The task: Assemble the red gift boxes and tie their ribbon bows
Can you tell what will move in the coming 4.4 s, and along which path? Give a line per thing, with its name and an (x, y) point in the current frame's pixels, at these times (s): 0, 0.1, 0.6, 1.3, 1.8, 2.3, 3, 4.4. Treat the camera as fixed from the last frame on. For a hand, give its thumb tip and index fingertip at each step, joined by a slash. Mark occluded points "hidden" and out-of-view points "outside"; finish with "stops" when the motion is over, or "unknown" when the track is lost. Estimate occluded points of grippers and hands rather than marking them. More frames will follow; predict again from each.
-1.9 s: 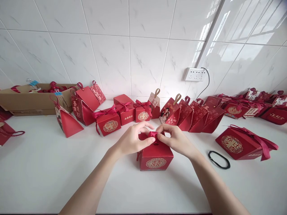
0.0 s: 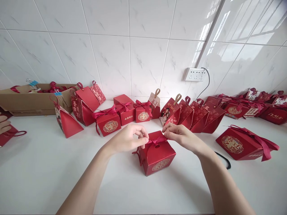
left hand: (148, 140)/(146, 142) (148, 141)/(146, 143) (149, 153)/(147, 154) (142, 139)/(141, 139) (148, 138)/(142, 145) (148, 143)/(139, 147) (147, 145)/(137, 147) (157, 141)/(158, 139)
right hand: (163, 133)/(166, 143) (164, 134)/(166, 143) (166, 137)/(165, 144) (164, 132)/(162, 140) (167, 136)/(164, 141) (170, 138)/(162, 141) (173, 141)/(170, 144) (170, 127)/(172, 137)

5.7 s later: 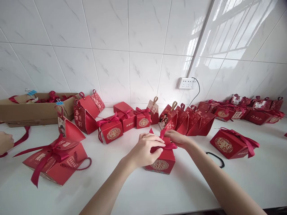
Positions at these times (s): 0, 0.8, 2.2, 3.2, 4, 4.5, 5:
red gift box with gold emblem and ribbon bow: (160, 156) (159, 155) (151, 131) (159, 125) (157, 129) (157, 131) (155, 133)
left hand: (161, 149)/(167, 148) (155, 137)/(152, 134) (147, 128)/(145, 126) (151, 137)/(153, 137) (141, 131)/(142, 124) (158, 138)/(148, 120) (158, 136)/(150, 123)

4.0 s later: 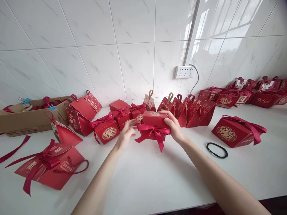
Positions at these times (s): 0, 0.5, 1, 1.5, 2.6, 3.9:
red gift box with gold emblem and ribbon bow: (152, 125) (151, 128) (149, 130) (143, 127) (144, 130) (146, 127)
left hand: (135, 129)/(137, 121) (152, 135)/(142, 116) (152, 133)/(145, 120) (144, 126)/(134, 119) (145, 129)/(138, 124) (128, 123)/(135, 124)
right hand: (164, 118)/(160, 114) (162, 120)/(157, 115) (158, 121)/(155, 115) (152, 123)/(157, 130) (154, 120)/(155, 126) (151, 139)/(153, 114)

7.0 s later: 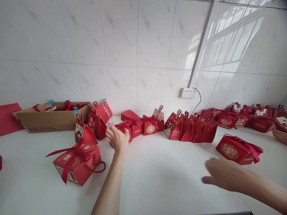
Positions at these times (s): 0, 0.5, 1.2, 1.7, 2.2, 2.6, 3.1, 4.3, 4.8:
red gift box with gold emblem and ribbon bow: (123, 133) (136, 143) (158, 136) (154, 136) (161, 129) (162, 132) (154, 137) stops
left hand: (125, 128)/(115, 122) (114, 128)/(121, 132) (147, 131)/(147, 127) (147, 129)/(143, 136) (156, 142)/(155, 149) (142, 134)/(144, 141) (150, 134)/(149, 137) (147, 132)/(147, 134) (151, 131)/(149, 131)
right hand: (202, 172)/(215, 173) (146, 147)/(146, 140) (167, 132)/(163, 124) (164, 150)/(161, 123) (165, 142)/(166, 120) (169, 146)/(164, 125) (168, 137)/(164, 126) (162, 137)/(166, 138) (161, 138)/(165, 139)

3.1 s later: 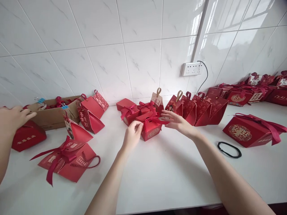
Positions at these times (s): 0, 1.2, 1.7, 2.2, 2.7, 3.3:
left hand: (144, 124)/(144, 128) (140, 122)/(140, 124) (144, 121)/(142, 121) (139, 124)/(140, 129) stops
right hand: (165, 125)/(160, 113) (158, 126)/(163, 127) (156, 127)/(161, 128) (159, 117)/(164, 128) unknown

